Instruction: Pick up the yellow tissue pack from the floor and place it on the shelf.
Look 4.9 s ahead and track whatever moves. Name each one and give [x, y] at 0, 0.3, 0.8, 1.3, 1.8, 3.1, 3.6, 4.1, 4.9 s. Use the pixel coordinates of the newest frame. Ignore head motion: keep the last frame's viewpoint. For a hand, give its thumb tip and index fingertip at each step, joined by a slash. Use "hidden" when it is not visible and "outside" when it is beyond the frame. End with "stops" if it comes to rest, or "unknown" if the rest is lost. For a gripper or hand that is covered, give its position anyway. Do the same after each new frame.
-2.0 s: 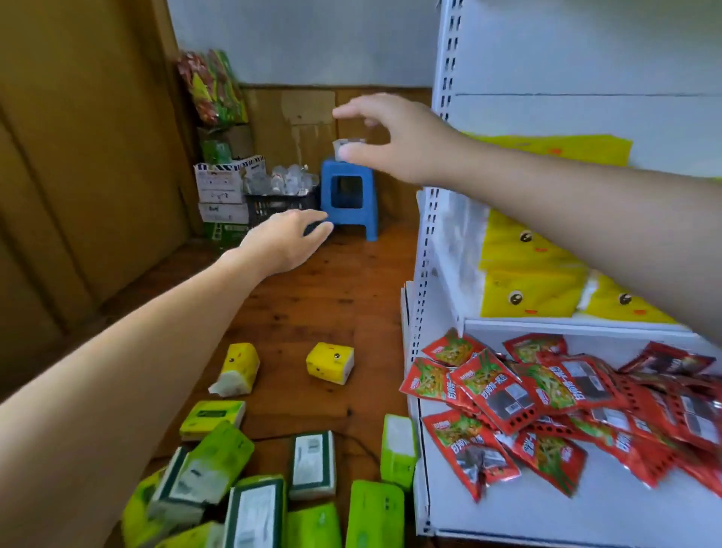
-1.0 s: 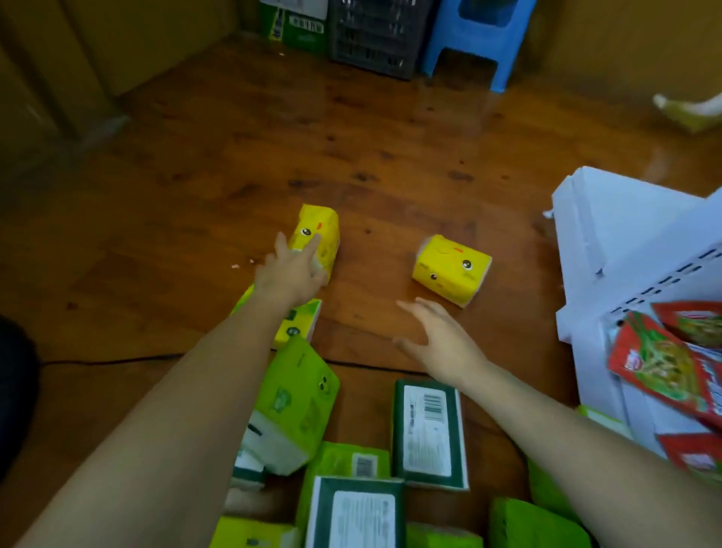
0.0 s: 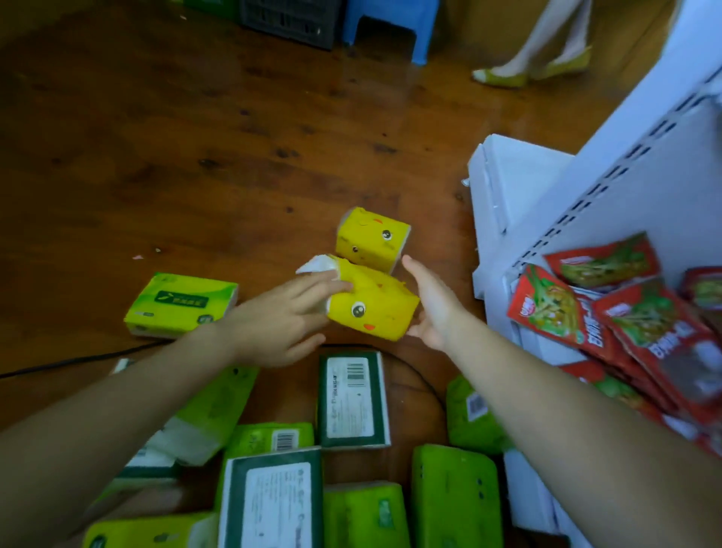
yellow tissue pack with loose white flap: [369, 299] [405, 323] [408, 56] hidden hidden hidden hidden hidden hidden
left hand: [324, 334]/[320, 324] [350, 369]/[360, 343] outside unknown
right hand: [398, 257]/[395, 265] [427, 302]/[408, 310] [516, 19]/[473, 65] unknown

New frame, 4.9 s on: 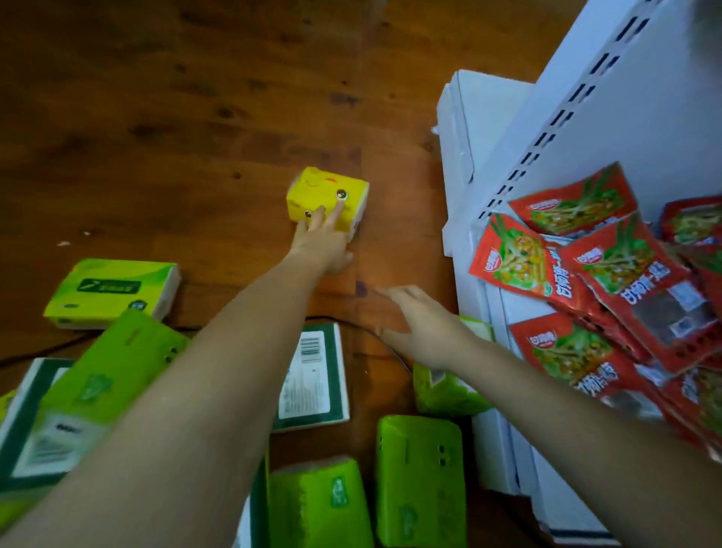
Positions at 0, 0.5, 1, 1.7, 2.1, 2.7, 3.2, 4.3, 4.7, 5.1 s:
yellow tissue pack with smiley face: [327, 200] [340, 248] [342, 270] [316, 246] outside hidden hidden hidden hidden hidden
left hand: [352, 252]/[349, 231] [328, 301]/[338, 274] [336, 282]/[309, 251] [264, 240]/[275, 216] unknown
right hand: [374, 325]/[373, 279] [381, 311]/[386, 273] [352, 291]/[382, 256] [335, 241]/[391, 194] unknown

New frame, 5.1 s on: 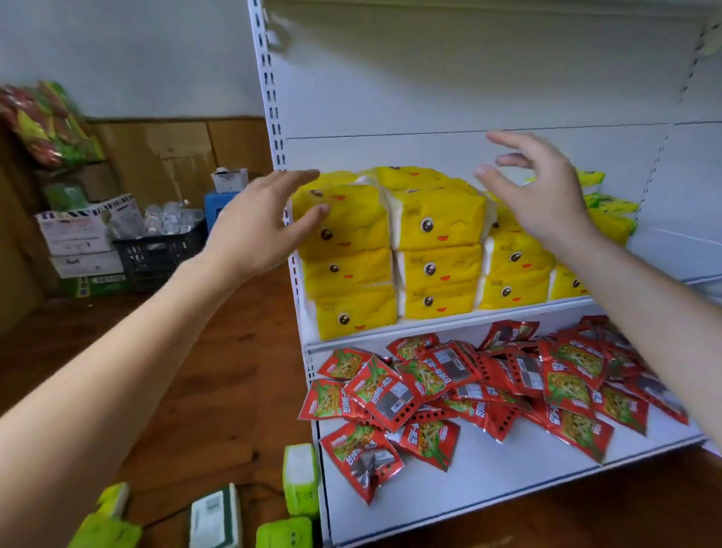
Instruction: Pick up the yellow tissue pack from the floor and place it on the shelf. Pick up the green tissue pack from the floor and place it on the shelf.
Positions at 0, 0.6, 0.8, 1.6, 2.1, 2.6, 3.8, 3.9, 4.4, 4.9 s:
green and yellow tissue pack: outside outside outside outside outside outside [143, 399] [120, 363] [170, 117] [523, 144]
left hand: [332, 200]/[318, 163] [183, 422]/[177, 389] [184, 447]/[181, 425] outside/[153, 545] outside [146, 522]/[132, 537] [122, 381]/[132, 369] [94, 347]/[110, 334] [129, 98]/[138, 76] [483, 132]/[472, 111]
right hand: [474, 165]/[485, 133] [201, 463]/[192, 423] [268, 497]/[266, 468] outside outside outside [152, 419]/[172, 380] [134, 374]/[155, 334] [194, 137]/[219, 92] [509, 155]/[522, 125]

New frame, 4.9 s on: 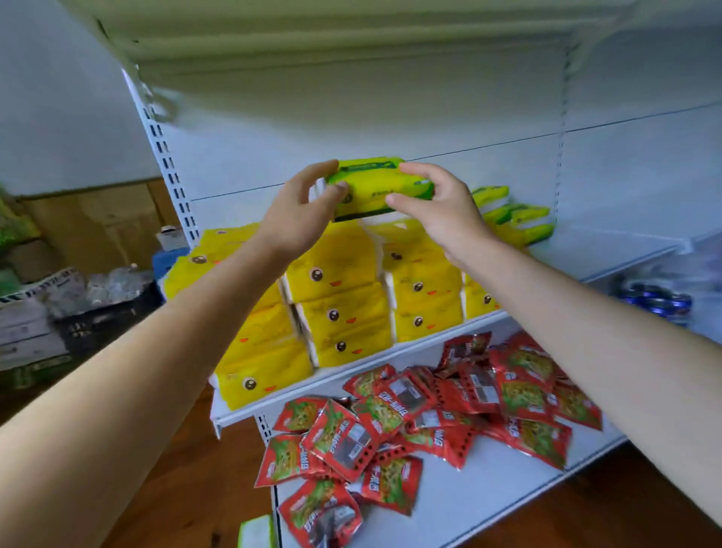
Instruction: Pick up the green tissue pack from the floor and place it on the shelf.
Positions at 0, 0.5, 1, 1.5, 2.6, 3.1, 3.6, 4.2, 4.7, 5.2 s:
green and yellow tissue pack: [378, 188] [550, 182] [563, 178] [537, 199] [536, 196] [536, 196] [536, 196] [536, 196] hidden hidden
left hand: [347, 179]/[341, 159] [504, 199]/[486, 182] [484, 222]/[456, 214] [481, 231]/[455, 226] [482, 232]/[457, 227] [481, 233]/[455, 227] [481, 231]/[454, 226] [358, 208]/[344, 185] [28, 414]/[27, 380] outside
right hand: [384, 194]/[393, 164] [557, 191]/[569, 168] [568, 187]/[578, 170] [544, 201]/[543, 189] [466, 240]/[466, 201] [462, 237]/[471, 198] [491, 223]/[487, 183] [386, 218]/[364, 187] [41, 493]/[14, 453] outside

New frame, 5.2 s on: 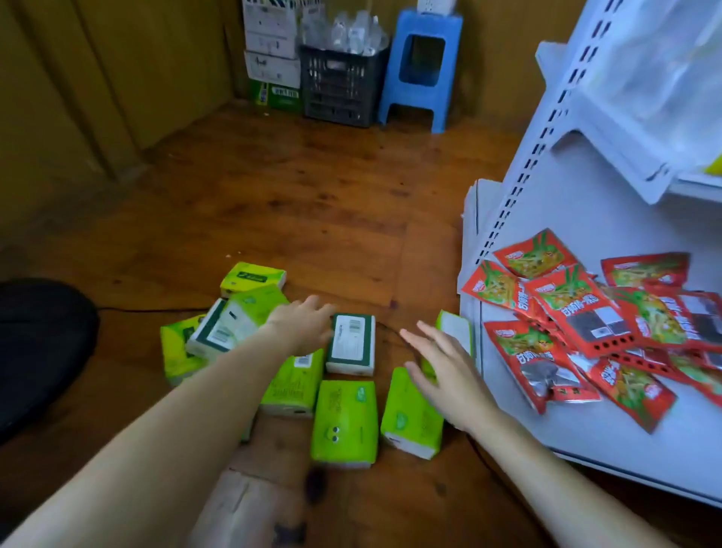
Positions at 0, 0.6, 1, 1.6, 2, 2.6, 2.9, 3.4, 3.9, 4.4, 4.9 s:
green and yellow tissue pack: [351, 343] [351, 343] [358, 337] [394, 318] [410, 311] [418, 331] [430, 365] [423, 367] [395, 342] [369, 65] hidden
left hand: [333, 324]/[333, 301] [378, 358]/[359, 320] [380, 360]/[356, 311] [405, 327]/[370, 289] [424, 326]/[393, 273] [423, 314]/[405, 277] [420, 346]/[410, 308] [414, 352]/[406, 319] [389, 308]/[364, 301] [301, 9]/outside unknown
right hand: [404, 358]/[401, 332] [411, 405]/[402, 390] [420, 409]/[412, 388] [415, 337]/[425, 332] [429, 317]/[428, 303] [418, 344]/[419, 315] [458, 356]/[451, 339] [441, 376]/[440, 385] [429, 352]/[424, 352] [375, 54]/outside unknown

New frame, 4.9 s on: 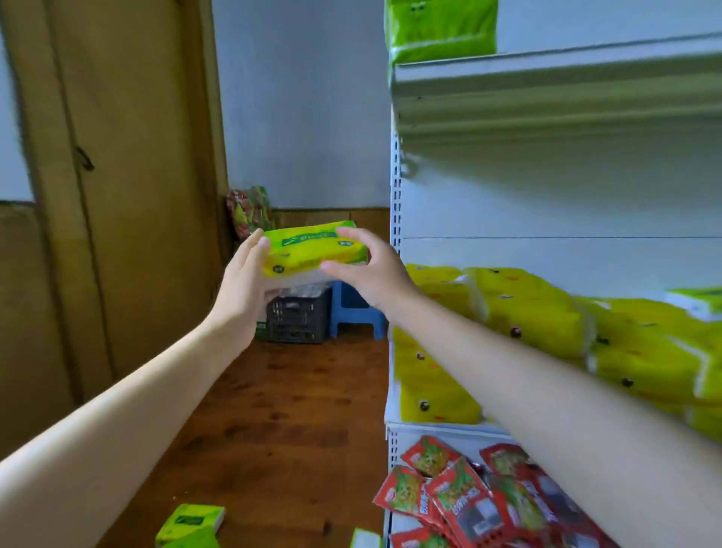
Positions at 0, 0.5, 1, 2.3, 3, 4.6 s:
green and yellow tissue pack: [312, 252] [616, 221] outside outside outside hidden
left hand: [264, 236]/[263, 221] [599, 211]/[569, 196] outside/[691, 287] [718, 306]/[673, 291] [449, 240]/[431, 235] outside
right hand: [321, 260]/[334, 225] [633, 231]/[635, 205] outside outside [482, 259]/[467, 240] outside

